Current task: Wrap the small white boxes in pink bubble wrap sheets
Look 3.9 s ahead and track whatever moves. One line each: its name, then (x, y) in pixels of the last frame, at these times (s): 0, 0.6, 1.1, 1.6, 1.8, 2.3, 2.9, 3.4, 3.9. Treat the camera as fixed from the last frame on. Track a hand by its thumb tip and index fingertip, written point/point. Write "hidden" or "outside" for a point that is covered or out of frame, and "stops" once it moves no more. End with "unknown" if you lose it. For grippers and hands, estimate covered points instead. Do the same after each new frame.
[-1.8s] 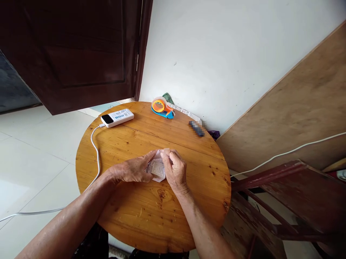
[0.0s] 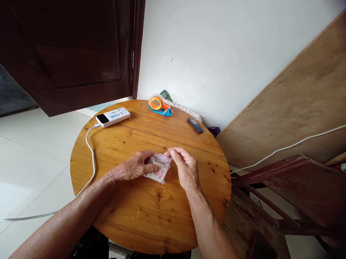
pink bubble wrap sheet: (158, 168) (157, 167) (156, 167) (152, 166) (154, 164) (157, 166) (156, 164) stops
left hand: (159, 169)/(161, 162) (157, 160)/(157, 157) (157, 159)/(156, 160) (152, 158)/(155, 159) (152, 159)/(155, 159) (152, 161)/(154, 159) (156, 162)/(154, 148) (155, 162)/(155, 150) (150, 154)/(150, 146)
right hand: (172, 150)/(168, 154) (165, 155)/(159, 154) (162, 157)/(156, 157) (159, 166)/(152, 163) (158, 166)/(152, 164) (165, 164)/(161, 163) (163, 164)/(159, 160) (161, 164)/(157, 164) (171, 158)/(166, 158)

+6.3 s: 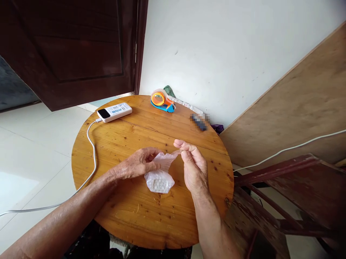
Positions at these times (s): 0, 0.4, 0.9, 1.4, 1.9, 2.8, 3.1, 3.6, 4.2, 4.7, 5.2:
pink bubble wrap sheet: (160, 172) (160, 168) (161, 170) (161, 169) (162, 177) (164, 169) (164, 169) (165, 157) (166, 150) (166, 152) (159, 155)
small white box with red logo: (160, 185) (160, 183) (160, 179) (161, 183) (153, 200) (158, 182) (159, 182) (163, 172) (161, 165) (162, 161) (162, 161)
left hand: (161, 166)/(164, 160) (160, 153)/(154, 161) (164, 156)/(162, 164) (162, 151)/(154, 160) (156, 144)/(152, 154) (155, 147)/(145, 152) (162, 165)/(154, 160) (145, 139)/(140, 141) (147, 142)/(141, 127) (158, 149)/(154, 144) (152, 209)/(156, 210)
right hand: (183, 150)/(180, 150) (187, 148)/(185, 152) (177, 151)/(173, 153) (176, 153)/(175, 158) (181, 149)/(180, 160) (175, 150)/(173, 152) (174, 150)/(169, 152) (185, 146)/(183, 146) (184, 150)/(188, 141) (183, 151)/(186, 141) (183, 154)/(189, 142)

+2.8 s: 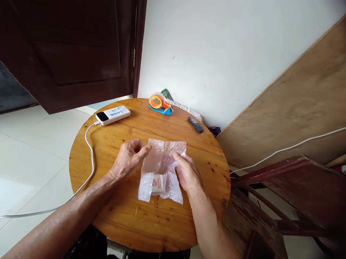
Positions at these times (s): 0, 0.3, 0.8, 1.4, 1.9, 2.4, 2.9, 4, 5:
pink bubble wrap sheet: (162, 170) (161, 171) (162, 159) (163, 152) (163, 154) (157, 156) (156, 159) (154, 162) (156, 162)
small white box with red logo: (156, 183) (156, 184) (160, 174) (158, 167) (159, 163) (159, 163) (159, 163) (189, 154) (202, 165)
left hand: (152, 149)/(143, 155) (159, 166)/(152, 162) (143, 141)/(138, 144) (145, 144)/(138, 130) (155, 152)/(152, 146) (150, 211)/(154, 212) (147, 177)/(142, 183) (155, 201)/(161, 207) unknown
right hand: (172, 152)/(170, 154) (171, 152)/(166, 154) (181, 148)/(180, 148) (181, 152)/(185, 143) (180, 153)/(183, 143) (180, 155)/(186, 144) (181, 155)/(186, 145) (189, 161)/(194, 152) (168, 175)/(165, 160)

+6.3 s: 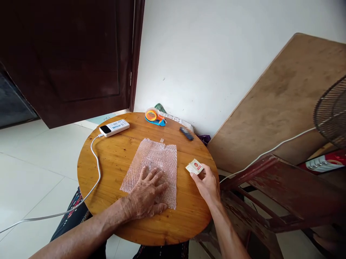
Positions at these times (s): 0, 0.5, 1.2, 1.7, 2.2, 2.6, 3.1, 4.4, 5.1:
pink bubble wrap sheet: (153, 171) (152, 169) (153, 170) (155, 160) (158, 157) (158, 157) (161, 159) (160, 163) (156, 158)
small white box with red logo: (195, 168) (158, 164) (156, 167) (157, 167) (157, 167) (157, 167) (157, 169) (158, 171) hidden
left hand: (167, 208)/(169, 184) (159, 201)/(163, 183) (134, 192)/(142, 183) (143, 175)/(145, 178) (148, 170)/(151, 163) (154, 168)/(152, 170) (153, 166)/(150, 169) (155, 166)/(153, 165) (135, 162)/(137, 155)
right hand: (193, 170)/(198, 162) (158, 171)/(160, 160) (159, 175)/(159, 160) (166, 168)/(166, 156) (163, 170)/(161, 164) (162, 168)/(166, 170) (162, 167)/(166, 169) (171, 160)/(170, 161) (151, 174)/(151, 172)

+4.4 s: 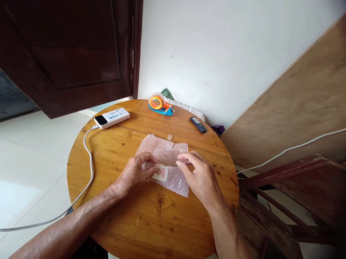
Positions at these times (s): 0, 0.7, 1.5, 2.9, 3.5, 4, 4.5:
pink bubble wrap sheet: (163, 163) (159, 156) (160, 155) (170, 162) (171, 163) (167, 159) (161, 158)
small white box with red logo: (160, 173) hidden hidden (169, 177) (169, 178) hidden hidden
left hand: (157, 167)/(155, 165) (133, 160)/(136, 152) (133, 167)/(129, 170) (159, 177)/(162, 179) (159, 180)/(165, 177) (161, 178)/(168, 177) (161, 179)/(169, 158)
right hand: (177, 161)/(175, 162) (152, 177)/(151, 174) (151, 175)/(152, 175) (176, 174)/(182, 160) (176, 174)/(185, 160) (174, 174)/(181, 157) (167, 174)/(170, 159)

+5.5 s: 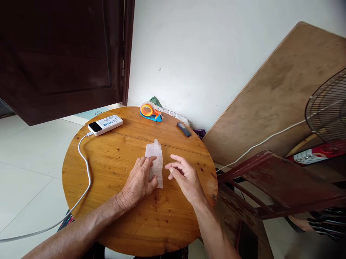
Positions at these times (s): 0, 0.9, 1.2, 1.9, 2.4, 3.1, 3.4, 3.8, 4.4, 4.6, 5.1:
pink bubble wrap sheet: (155, 163) (156, 163) (158, 163) (160, 162) (160, 162) (159, 163) (157, 172) (157, 183) (157, 178) (155, 177) (151, 172)
small white box with red logo: hidden hidden hidden hidden hidden hidden hidden hidden hidden (154, 183) (151, 174)
left hand: (152, 175)/(157, 159) (152, 178)/(161, 167) (152, 178)/(162, 162) (152, 181)/(163, 170) (153, 180)/(165, 169) (152, 175)/(154, 168) (152, 174)/(149, 164) (152, 178)/(161, 171) (156, 180)/(159, 172) (157, 174)/(147, 179) (152, 175)/(151, 167)
right hand: (171, 168)/(167, 156) (160, 155)/(161, 155) (161, 152)/(163, 156) (162, 154)/(163, 154) (162, 151)/(163, 153) (161, 157)/(161, 158) (163, 171)/(159, 171) (161, 186)/(156, 184) (156, 186)/(157, 175) (154, 173)/(156, 169) (154, 161)/(152, 162)

